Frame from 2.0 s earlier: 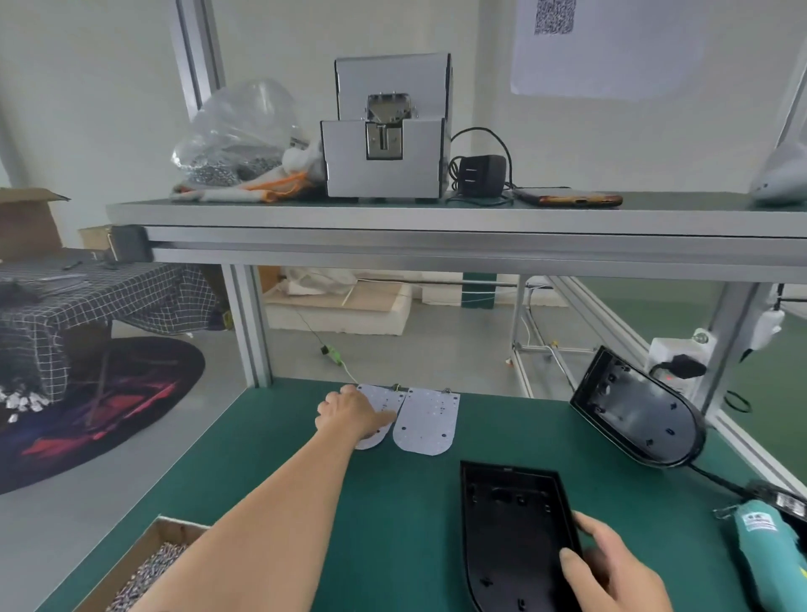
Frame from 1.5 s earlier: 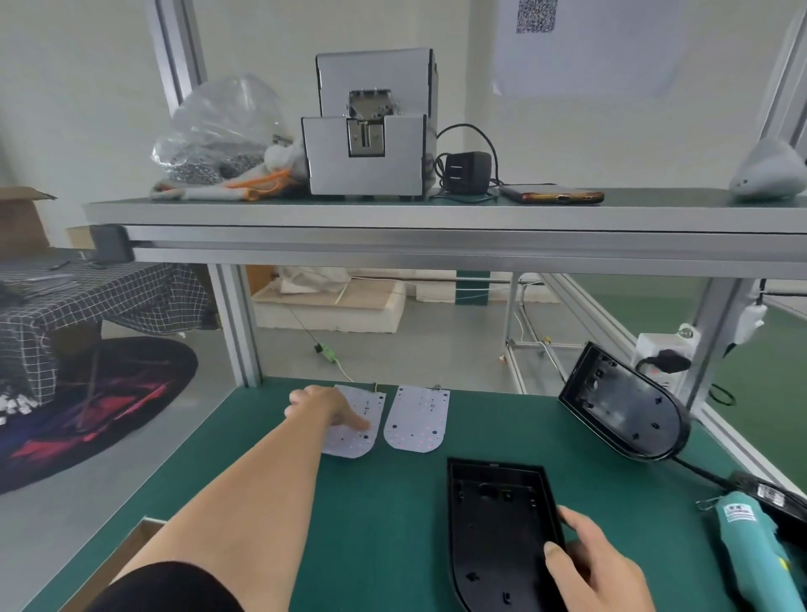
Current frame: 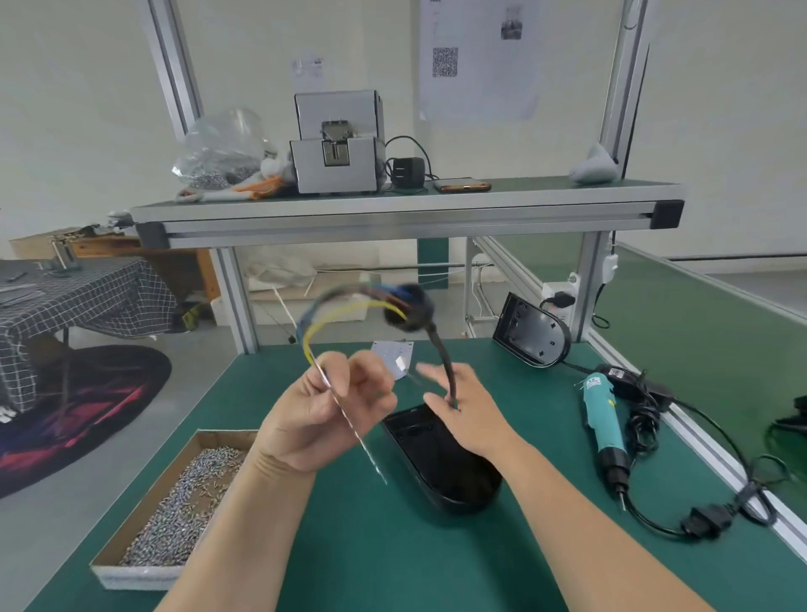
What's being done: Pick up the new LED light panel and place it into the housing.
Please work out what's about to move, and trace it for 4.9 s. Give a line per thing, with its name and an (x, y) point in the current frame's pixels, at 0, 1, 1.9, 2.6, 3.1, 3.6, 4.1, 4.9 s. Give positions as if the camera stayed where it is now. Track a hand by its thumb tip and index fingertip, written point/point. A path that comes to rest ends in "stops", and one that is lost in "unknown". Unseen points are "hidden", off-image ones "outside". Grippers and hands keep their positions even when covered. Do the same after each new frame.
white LED panel with black cable: (349, 423) (355, 411) (399, 404) (343, 412) (341, 415) (368, 396) (381, 395) (368, 383)
black plastic lamp housing: (444, 457) (444, 457) (452, 420) (403, 448) (386, 456) (421, 449) (433, 447) (418, 448)
left hand: (366, 368)/(374, 363) (364, 424)/(372, 422) (380, 407)/(399, 397) (331, 418)/(354, 410) (319, 415)/(340, 412) (346, 394)/(375, 386) (356, 392)/(386, 384) (352, 391)/(378, 384)
right hand: (426, 394)/(418, 373) (483, 329)/(485, 344) (486, 314)/(494, 329) (465, 323)/(463, 337) (447, 323)/(457, 341) (435, 305)/(456, 321) (435, 300)/(437, 308) (446, 362)/(460, 374)

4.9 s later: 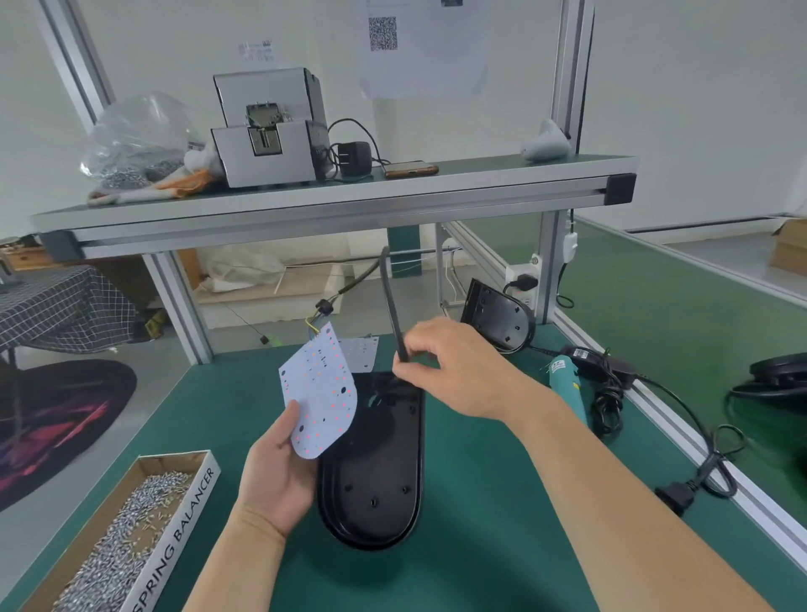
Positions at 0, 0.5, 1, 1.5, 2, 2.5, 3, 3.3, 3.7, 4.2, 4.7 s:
white LED panel with black cable: (319, 391) (331, 375) (283, 385) (339, 437) (344, 463) (357, 469) (363, 474) (361, 481) (360, 485) (348, 488) (357, 489)
black plastic lamp housing: (372, 459) (382, 442) (336, 445) (386, 462) (393, 454) (406, 452) (411, 454) (417, 458) (419, 469) (411, 481) (415, 482)
left hand: (301, 402)/(330, 391) (313, 388)/(345, 376) (266, 398)/(292, 380) (312, 406)/(336, 393) (320, 410)/(346, 402) (342, 417)/(363, 410) (351, 422)/(374, 417) (357, 427)/(377, 423) (367, 432)/(382, 429) (356, 436)/(372, 435) (375, 438)/(391, 445)
right hand: (396, 365)/(412, 375) (396, 389)/(373, 406) (463, 390)/(465, 397) (393, 317)/(356, 304) (379, 375)/(377, 367) (408, 383)/(400, 384) (398, 382)/(408, 377) (396, 388)/(414, 379) (409, 401)/(412, 406) (399, 411)/(417, 412) (424, 410)/(419, 417)

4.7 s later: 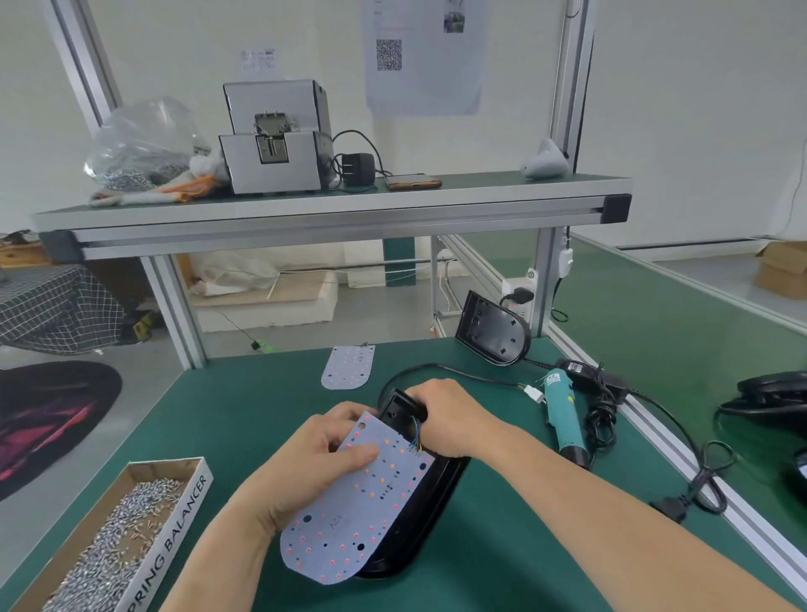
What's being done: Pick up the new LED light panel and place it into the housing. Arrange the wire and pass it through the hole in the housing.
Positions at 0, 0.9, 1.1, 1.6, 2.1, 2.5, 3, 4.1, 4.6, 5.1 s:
white LED panel with black cable: (357, 498) (357, 482) (374, 465) (371, 471) (380, 478) (380, 497) (373, 497) (339, 490) hidden hidden
black plastic lamp housing: (414, 492) (401, 468) (385, 457) (372, 470) (380, 477) (382, 494) (377, 496) (342, 498) (324, 503) (336, 503)
left hand: (377, 447)/(391, 454) (344, 414)/(366, 418) (335, 403)/(361, 404) (340, 421)/(315, 381) (346, 421)/(361, 413) (372, 439)/(366, 422) (367, 432)/(368, 421) (317, 432)/(328, 424) (375, 435)/(389, 427) (344, 438)/(335, 450)
right hand: (422, 419)/(417, 427) (389, 422)/(400, 427) (403, 403)/(411, 422) (395, 414)/(408, 422) (399, 446)/(393, 448) (418, 459)/(393, 441) (411, 430)/(404, 422) (403, 434)/(399, 450) (372, 413)/(378, 432) (386, 415)/(404, 442)

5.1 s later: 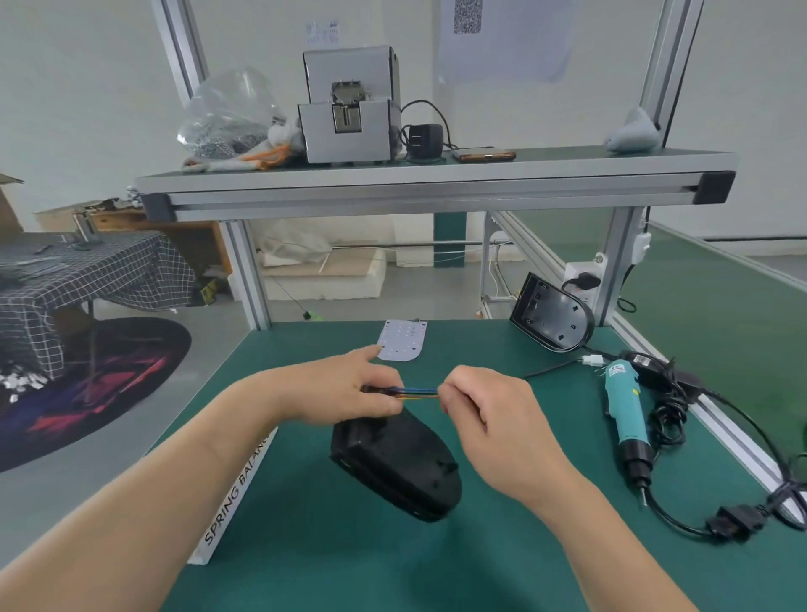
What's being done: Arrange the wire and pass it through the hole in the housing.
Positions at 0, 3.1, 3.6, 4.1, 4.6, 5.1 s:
white LED panel with black cable: hidden hidden hidden hidden (445, 461) (461, 476)
black plastic lamp housing: (395, 462) hidden hidden (402, 419) (445, 458) (462, 474)
right hand: (448, 385)/(464, 412) (437, 371)/(419, 378) (428, 378)/(419, 365) (427, 381)/(439, 383) (453, 375)/(449, 391) (468, 424)/(467, 415)

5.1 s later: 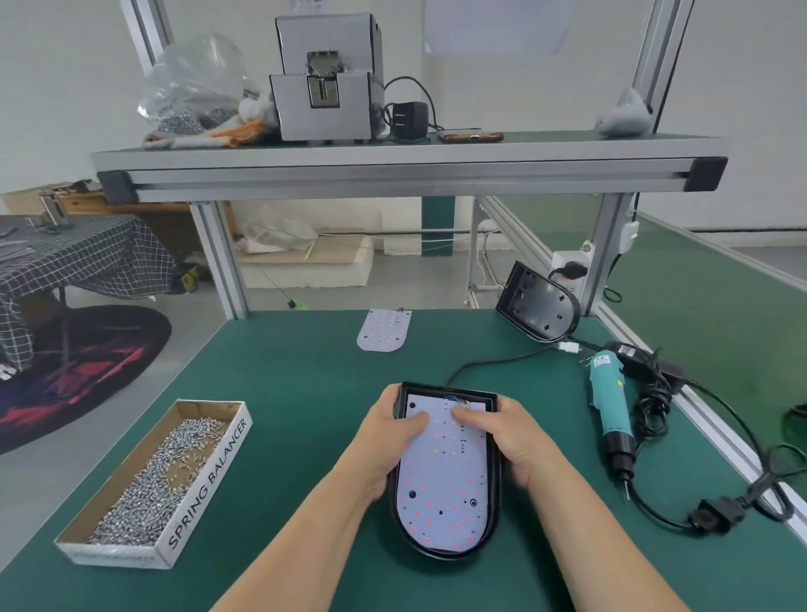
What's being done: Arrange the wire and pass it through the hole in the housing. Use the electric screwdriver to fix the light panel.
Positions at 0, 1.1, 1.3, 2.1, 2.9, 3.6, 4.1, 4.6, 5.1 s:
teal electric screwdriver: (612, 410) (612, 410) (612, 410) (612, 410) (612, 410) (612, 410) (613, 406) (582, 361) (534, 373)
left hand: (425, 420)/(427, 398) (184, 438)/(200, 425) (194, 440)/(212, 436) (185, 435)/(205, 436) (188, 428)/(197, 431) (454, 423)/(463, 423) (450, 428)/(454, 426) (453, 429)/(454, 429) (456, 439)/(462, 435)
right hand: (451, 418)/(450, 409) (452, 426)/(447, 418) (451, 425)/(448, 417) (449, 424)/(447, 417) (450, 424)/(448, 415) (449, 411)/(466, 422) (596, 417)/(626, 407) (574, 322)/(555, 334) (530, 337)/(521, 351)

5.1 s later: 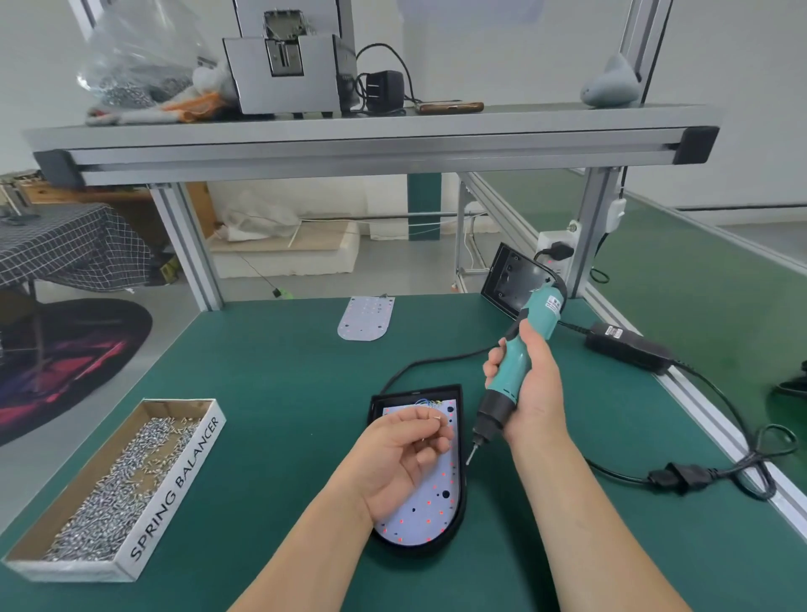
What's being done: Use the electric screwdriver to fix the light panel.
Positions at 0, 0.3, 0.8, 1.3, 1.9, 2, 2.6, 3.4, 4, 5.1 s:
teal electric screwdriver: (518, 361) (527, 366) (553, 355) (569, 345) (573, 346) (573, 346) (577, 340) (569, 336) (593, 346) (528, 333)
small silver screws: (443, 423) (444, 424) (447, 423) (454, 424) (455, 423) (455, 424) (457, 420) (459, 414) (476, 418) hidden
left hand: (439, 431)/(445, 427) (438, 429)/(454, 425) (440, 427)/(448, 423) (448, 435)/(457, 428) (449, 436)/(459, 427) (448, 435)/(457, 427) (450, 430)/(449, 422) (451, 423)/(451, 404) (478, 448)/(459, 422) (454, 432)/(445, 431)
right hand: (514, 322)/(506, 337) (517, 326)/(514, 342) (530, 321)/(538, 328) (537, 316)/(553, 320) (541, 315)/(559, 323) (540, 316)/(558, 323) (542, 316)/(557, 326) (555, 307)/(544, 313) (573, 312)/(579, 322) (498, 312)/(510, 333)

